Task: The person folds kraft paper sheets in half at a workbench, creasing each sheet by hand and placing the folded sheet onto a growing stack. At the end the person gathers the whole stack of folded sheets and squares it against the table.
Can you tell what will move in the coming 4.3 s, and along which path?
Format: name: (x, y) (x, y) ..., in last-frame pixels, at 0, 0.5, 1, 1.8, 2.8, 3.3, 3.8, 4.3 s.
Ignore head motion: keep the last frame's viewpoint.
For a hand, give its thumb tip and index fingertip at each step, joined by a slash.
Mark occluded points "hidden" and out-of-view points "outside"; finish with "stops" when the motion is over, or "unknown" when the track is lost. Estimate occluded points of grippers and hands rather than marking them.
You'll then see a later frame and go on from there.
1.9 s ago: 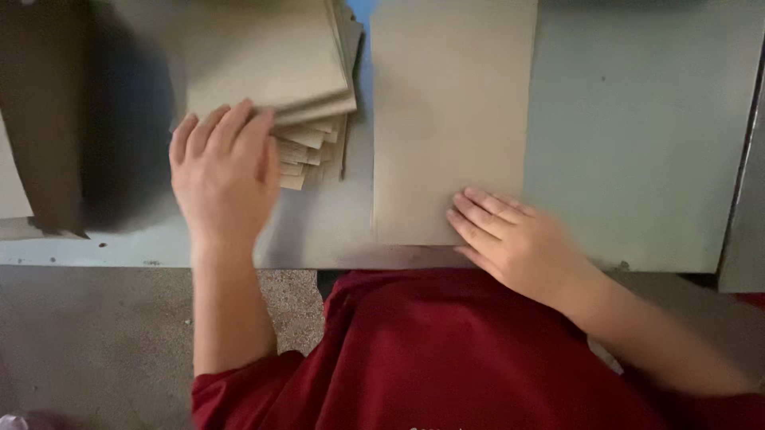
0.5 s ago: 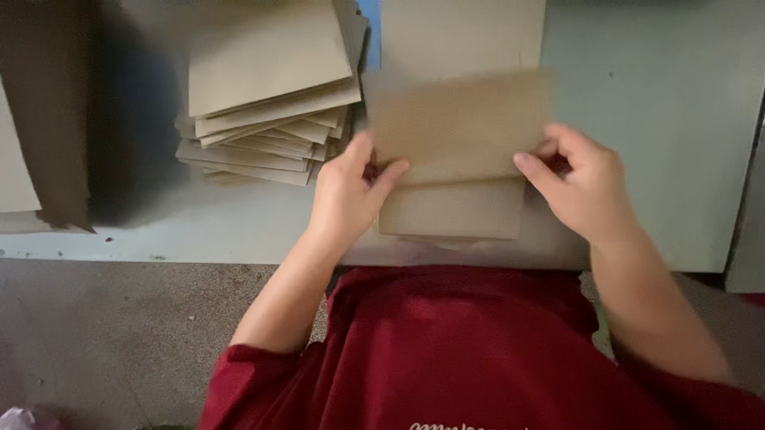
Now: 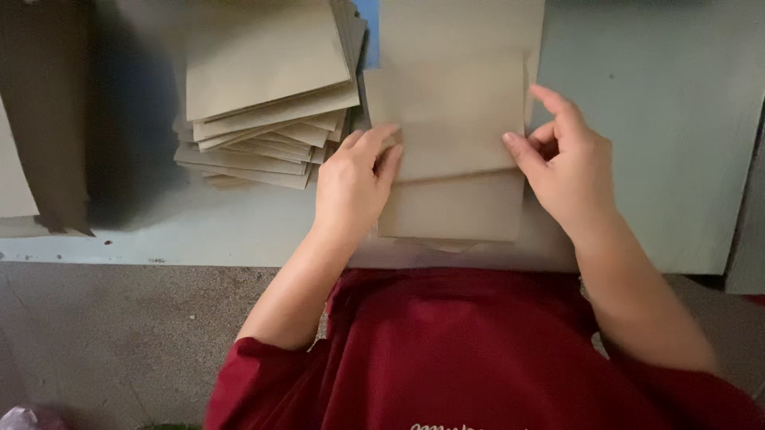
kraft paper sheet: (449, 121) (444, 119) (441, 122) (271, 46) stops
kraft paper sheet: (452, 213) (452, 213) (452, 213) (452, 213) (459, 107) (459, 106) (456, 109) (454, 115)
left hand: (396, 149)/(390, 126) (397, 156)/(381, 122) (411, 168)/(408, 135) (333, 153)/(337, 143) (436, 188)/(407, 178) (430, 248)/(424, 202) (422, 229)/(420, 192) (421, 243)/(411, 220)
right hand: (508, 137)/(532, 92) (463, 169)/(463, 146) (511, 221)/(532, 174) (483, 246)/(477, 223) (489, 202)/(540, 206) (476, 233)/(482, 194) (480, 231)/(476, 201) (479, 237)/(480, 215)

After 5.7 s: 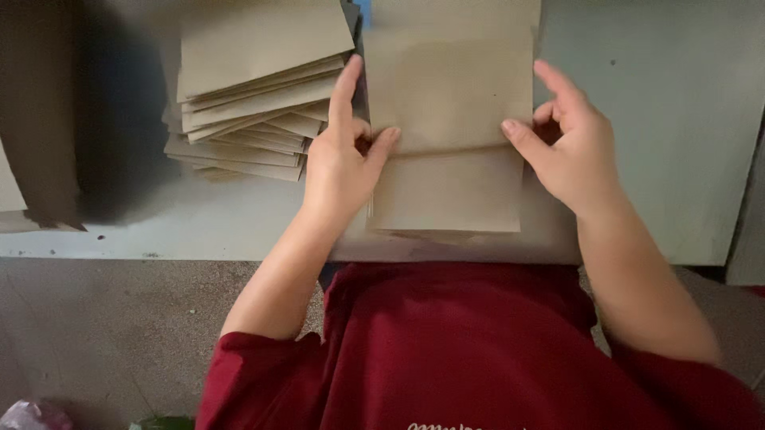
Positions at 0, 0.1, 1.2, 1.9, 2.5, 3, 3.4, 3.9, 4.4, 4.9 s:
kraft paper sheet: (451, 92) (449, 93) (445, 82) (446, 78) (253, 49) (250, 43) stops
kraft paper sheet: (447, 195) (447, 195) (447, 195) (447, 195) (447, 195) (457, 109) (455, 112) (452, 95) (451, 89) (450, 86)
left hand: (388, 138)/(356, 82) (390, 137)/(357, 77) (411, 155)/(388, 111) (426, 150)/(428, 138) (248, 107)/(248, 91) (407, 233)/(410, 203) (386, 192)/(394, 168) (398, 121)/(374, 70) (399, 113)/(389, 92) (424, 139)/(392, 87)
right hand: (509, 128)/(535, 83) (507, 127)/(539, 67) (431, 197)/(432, 143) (480, 239)/(480, 208) (487, 231)/(473, 197) (493, 232)/(479, 202) (523, 235)/(520, 203) (513, 125)/(559, 63) (512, 119)/(546, 62) (443, 206)/(452, 165)

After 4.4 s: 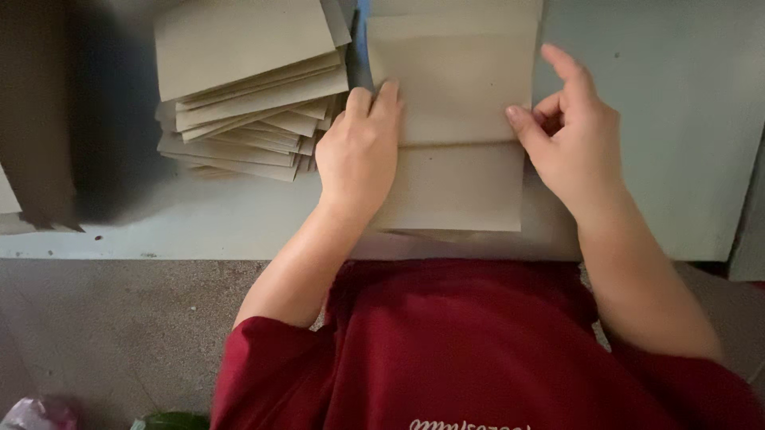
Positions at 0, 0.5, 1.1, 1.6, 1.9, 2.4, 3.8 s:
kraft paper sheet: (451, 82) (449, 79) (455, 76) (201, 22) (249, 27) stops
kraft paper sheet: (448, 191) (448, 191) (448, 191) (448, 191) (448, 191) (454, 111) (462, 108)
left hand: (398, 108)/(388, 86) (423, 134)/(391, 81) (422, 150)/(427, 140) (168, 70)/(165, 48) (297, 128)/(304, 125) (412, 242)/(421, 207) (396, 137)/(379, 84)
right hand: (512, 113)/(547, 54) (443, 201)/(452, 159) (476, 237)/(481, 203) (481, 233)/(476, 208) (489, 234)/(478, 207) (497, 238)/(481, 209) (517, 135)/(547, 73)

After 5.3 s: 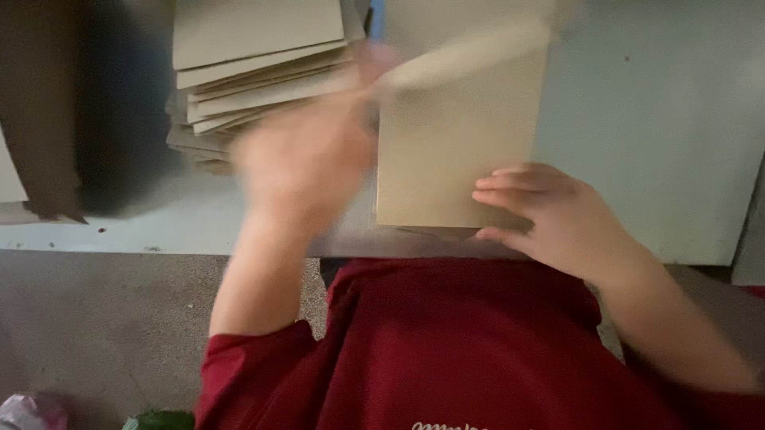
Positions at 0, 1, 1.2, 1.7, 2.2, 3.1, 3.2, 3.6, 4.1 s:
kraft paper sheet: (460, 54) (277, 46) (277, 46) (277, 46) (277, 46) (277, 46) hidden hidden hidden
kraft paper sheet: (458, 134) (461, 109) (465, 106) (455, 104) (456, 90) (392, 71) (329, 76) (277, 53) (277, 53)
kraft paper sheet: hidden hidden (453, 204) (453, 204) (453, 204) (455, 138) (464, 125) (456, 117) (452, 130)
left hand: (346, 112)/(360, 70) (395, 195)/(401, 175) (397, 137)/(368, 85) (398, 132)/(401, 109) (419, 155)/(399, 100) (326, 104)/(341, 81) (279, 106)/(283, 103) (392, 263)/(397, 192) (408, 268)/(412, 215)
right hand: (483, 233)/(483, 195) (530, 245)/(533, 191) (517, 145)/(548, 86) (514, 126)/(547, 70) (435, 199)/(438, 149) (476, 223)/(479, 214) (478, 220)/(477, 213) (490, 250)/(494, 242) (486, 258)/(482, 237)

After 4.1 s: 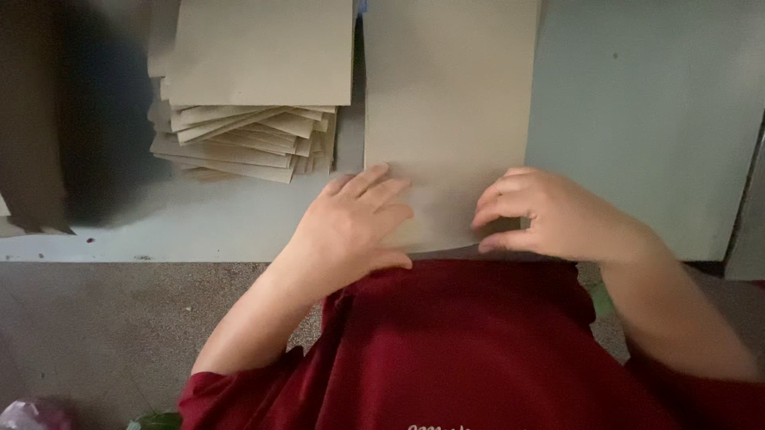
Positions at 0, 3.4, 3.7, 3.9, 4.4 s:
kraft paper sheet: (447, 125) (454, 127) (462, 171) (463, 132) (456, 124)
left hand: (406, 264)/(409, 212) (376, 226)/(394, 213) (393, 207)/(387, 174) (400, 157)/(363, 97) (414, 157)/(395, 126)

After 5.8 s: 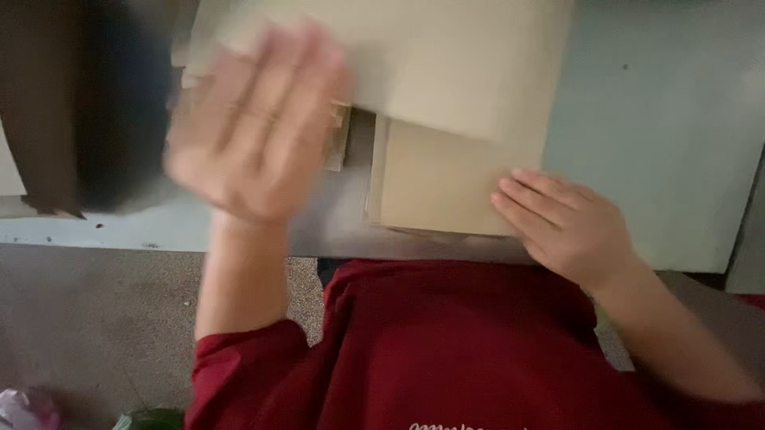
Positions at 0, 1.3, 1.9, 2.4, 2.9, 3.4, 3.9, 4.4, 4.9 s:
kraft paper sheet: (371, 54) (265, 36) stops
kraft paper sheet: (464, 137) (462, 112) (460, 114) (455, 123) (454, 153) (462, 123) (451, 114) (453, 113) (460, 67)
left hand: (333, 84)/(332, 55) (404, 234)/(413, 195) (391, 225)/(413, 168) (385, 223)/(413, 183) (395, 212)/(406, 185) (399, 165)/(372, 115) (413, 155)/(393, 112) (396, 174)/(381, 135) (352, 134)/(370, 108)
right hand: (514, 213)/(496, 196) (485, 240)/(480, 212) (486, 230)/(467, 206) (485, 232)/(470, 223) (511, 243)/(513, 211) (523, 159)/(570, 116) (488, 169)/(488, 137) (518, 213)/(536, 182) (472, 244)/(470, 215)

